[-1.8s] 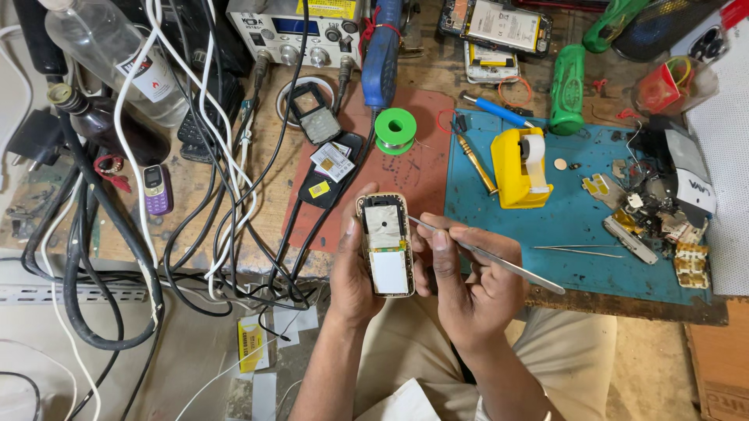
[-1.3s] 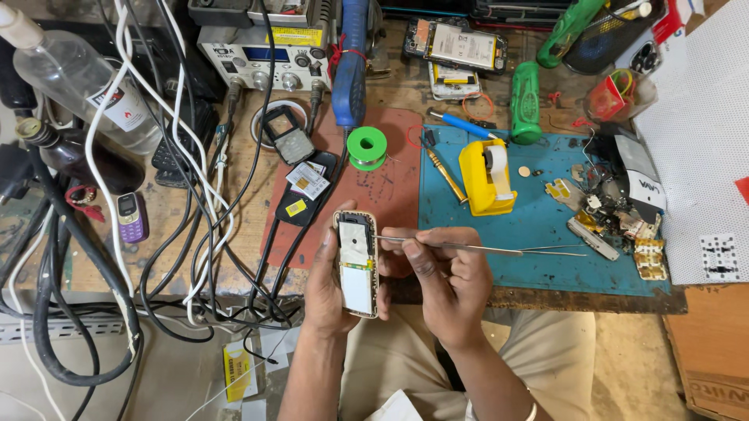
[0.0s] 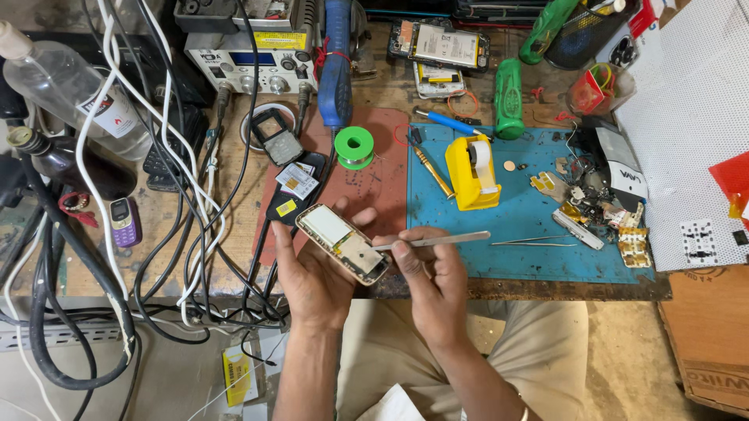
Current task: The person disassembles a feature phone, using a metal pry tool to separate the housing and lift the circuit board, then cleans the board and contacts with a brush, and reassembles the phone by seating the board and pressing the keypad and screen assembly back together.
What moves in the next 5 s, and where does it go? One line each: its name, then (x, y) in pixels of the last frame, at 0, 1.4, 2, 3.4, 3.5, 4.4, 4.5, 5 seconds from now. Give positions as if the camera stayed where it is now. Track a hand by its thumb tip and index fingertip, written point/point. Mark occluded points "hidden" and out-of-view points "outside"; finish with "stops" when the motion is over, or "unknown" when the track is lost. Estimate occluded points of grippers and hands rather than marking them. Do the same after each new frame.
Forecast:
gold phone housing: (343, 244) (333, 254) (333, 259) (330, 261) (328, 261) (337, 258) stops
phone circuit board with screen: (343, 244) (333, 257) (333, 262) (327, 263) (326, 263) (336, 261) stops
flat metal tweezers: (432, 241) (446, 272) (432, 292) (425, 294) (426, 284) (434, 261) (425, 254) (409, 240)
right hand: (403, 247)/(403, 237) (410, 277)/(424, 262) (389, 287)/(404, 275) (382, 296)/(395, 284) (387, 293)/(397, 279) (393, 262)/(407, 249) (382, 257)/(396, 246) (366, 248)/(380, 237)

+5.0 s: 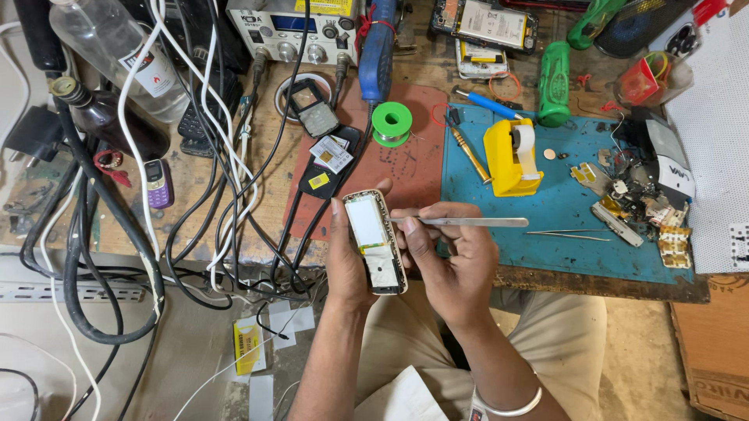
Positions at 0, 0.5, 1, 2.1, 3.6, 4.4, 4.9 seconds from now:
gold phone housing: (376, 242) (370, 244) (375, 239) (435, 241) (412, 236) (412, 230) (406, 226)
phone circuit board with screen: (373, 244) (368, 246) (375, 241) (434, 243) (408, 241) (406, 242) (402, 254)
flat metal tweezers: (460, 221) (453, 215) (488, 214) (490, 187) (469, 214) (448, 242) (448, 310)
left hand: (328, 203)/(386, 182) (328, 201)/(385, 183) (326, 204)/(383, 180) (413, 225)/(442, 219) (372, 213)/(412, 209) (377, 230)/(390, 238) (370, 221)/(383, 231)
right hand: (413, 226)/(428, 216) (415, 223)/(425, 212) (448, 215)/(454, 200) (448, 214)/(457, 188) (440, 240)/(428, 208) (425, 244)/(442, 213) (417, 275)/(444, 271)

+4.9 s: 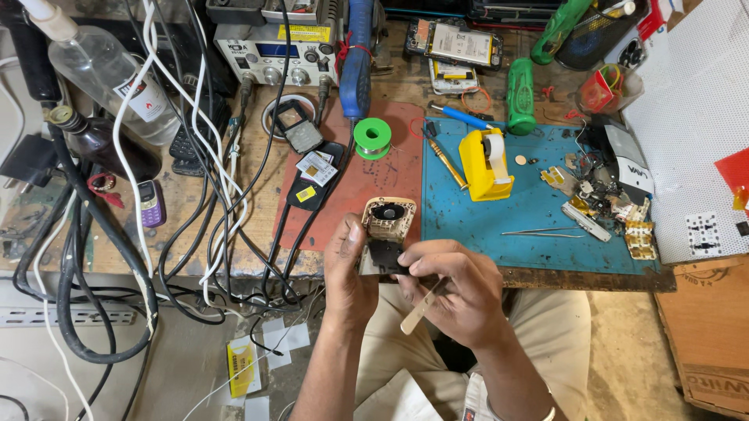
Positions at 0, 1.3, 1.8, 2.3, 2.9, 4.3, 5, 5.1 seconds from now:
gold phone housing: (387, 228) (402, 246) (393, 238) (371, 238) (388, 248) (385, 250) (373, 230) (367, 226)
phone circuit board with screen: (384, 254) (403, 255) (394, 241) (373, 240) (386, 251) (383, 254) (375, 233) (381, 232)
flat metal tweezers: (426, 302) (508, 233) (440, 230) (440, 239) (508, 249) (492, 261) (478, 246) (458, 257)
left hand: (353, 226)/(366, 235) (403, 255)/(396, 247) (341, 231)/(361, 205) (335, 220)/(373, 200) (349, 225)/(380, 231) (346, 221)/(401, 228) (339, 211)/(384, 209) (338, 209)/(383, 208)
right hand: (398, 272)/(421, 265) (461, 236)/(467, 221) (426, 245)/(408, 241) (423, 249)/(416, 251) (457, 232)/(455, 216) (441, 247)/(436, 234) (448, 222)/(433, 209) (429, 228)/(417, 218)

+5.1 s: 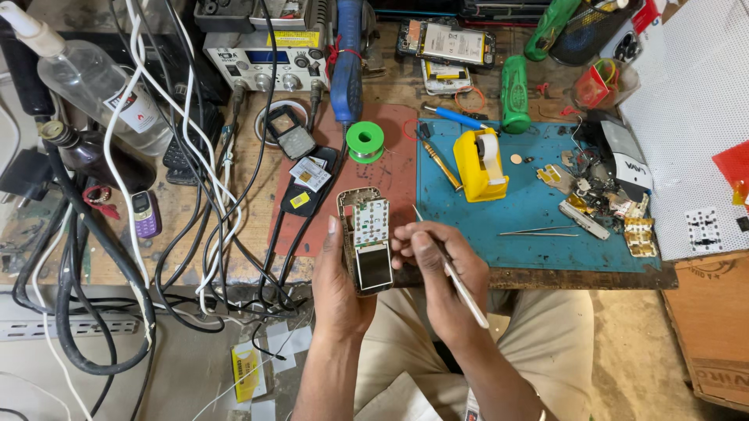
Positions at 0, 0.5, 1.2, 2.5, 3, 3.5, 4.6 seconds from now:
phone circuit board with screen: (372, 243) (392, 235) (413, 234) (411, 234) (408, 238) (395, 232) (397, 234)
flat metal tweezers: (451, 268) (430, 274) (453, 276) (475, 271) (467, 273) (455, 272) (451, 281)
left hand: (328, 221)/(375, 218) (347, 232)/(377, 218) (332, 231)/(359, 222) (321, 225)/(349, 217) (344, 226)/(350, 212) (391, 242)/(353, 215) (390, 244)/(361, 211)
right hand: (420, 239)/(408, 228) (377, 260)/(405, 245) (401, 253)/(418, 234) (430, 233)/(414, 220) (425, 235)/(410, 221) (416, 243)/(408, 230) (416, 246)/(406, 231)

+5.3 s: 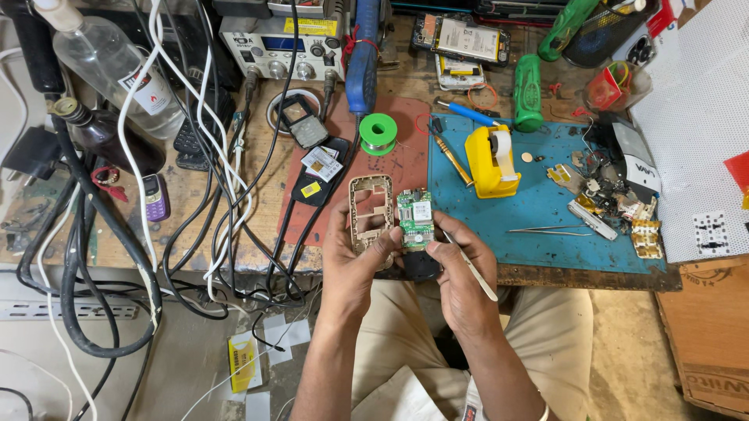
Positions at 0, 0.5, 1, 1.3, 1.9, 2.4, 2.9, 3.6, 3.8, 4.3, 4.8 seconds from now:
gold phone housing: (372, 221) (369, 225) (368, 222) (366, 225) (360, 225) (342, 231) (372, 214) (384, 209) (378, 209) (377, 221) (377, 215)
phone circuit board with screen: (417, 228) (417, 230) (417, 229) (416, 231) (414, 230) (416, 228) (411, 198) (426, 190) (421, 190) (405, 201) (403, 208)
flat metal tweezers: (466, 260) (465, 262) (464, 271) (462, 273) (460, 271) (460, 267) (465, 223) (494, 204) (484, 204) (466, 208) (463, 212)
left hand: (396, 232)/(369, 192) (394, 235)/(371, 197) (395, 233)/(371, 196) (395, 236)/(373, 197) (391, 235)/(375, 199) (374, 229)/(357, 192) (377, 225)/(344, 180) (376, 224)/(349, 179) (375, 225)/(350, 179) (370, 221)/(353, 184) (374, 221)/(364, 190)
right hand: (435, 244)/(428, 214) (431, 247)/(427, 214) (426, 249)/(427, 213) (427, 250)/(428, 216) (418, 245)/(420, 214) (418, 240)/(418, 210) (423, 213)/(426, 185) (446, 194)/(434, 177) (439, 194)/(427, 178) (427, 209)/(416, 184) (428, 215)/(417, 198)

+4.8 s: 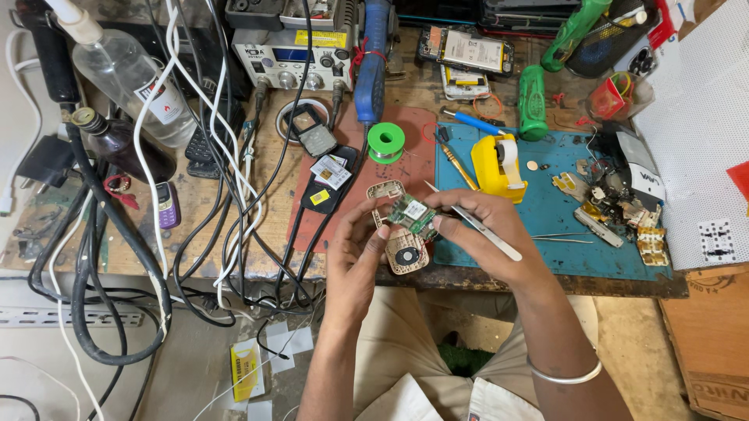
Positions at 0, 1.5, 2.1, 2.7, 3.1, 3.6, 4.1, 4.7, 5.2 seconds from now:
gold phone housing: (398, 228) (421, 194) (421, 194) (424, 202) (416, 199) (405, 184) (413, 174) (387, 166) (370, 174)
phone circuit board with screen: (414, 218) (392, 240) (386, 245) (388, 230) (385, 223) (384, 219) (393, 211) stops
flat metal tweezers: (474, 222) (437, 243) (413, 241) (460, 222) (450, 223) (452, 241) (479, 267) (473, 255) (472, 255)
left hand: (385, 231)/(375, 200) (374, 249)/(374, 205) (371, 230)/(390, 215) (367, 225)/(386, 212) (363, 226)/(379, 207) (367, 224)/(381, 203) (375, 222)/(390, 198) (383, 229)/(383, 192) (382, 230)/(384, 192)
right hand: (439, 225)/(428, 207) (414, 243)/(402, 223) (398, 238)/(392, 225) (435, 217)/(444, 201) (430, 232)/(436, 202) (423, 232)/(436, 220) (444, 250)/(438, 235) (433, 255)/(436, 244) (431, 253)/(443, 244)

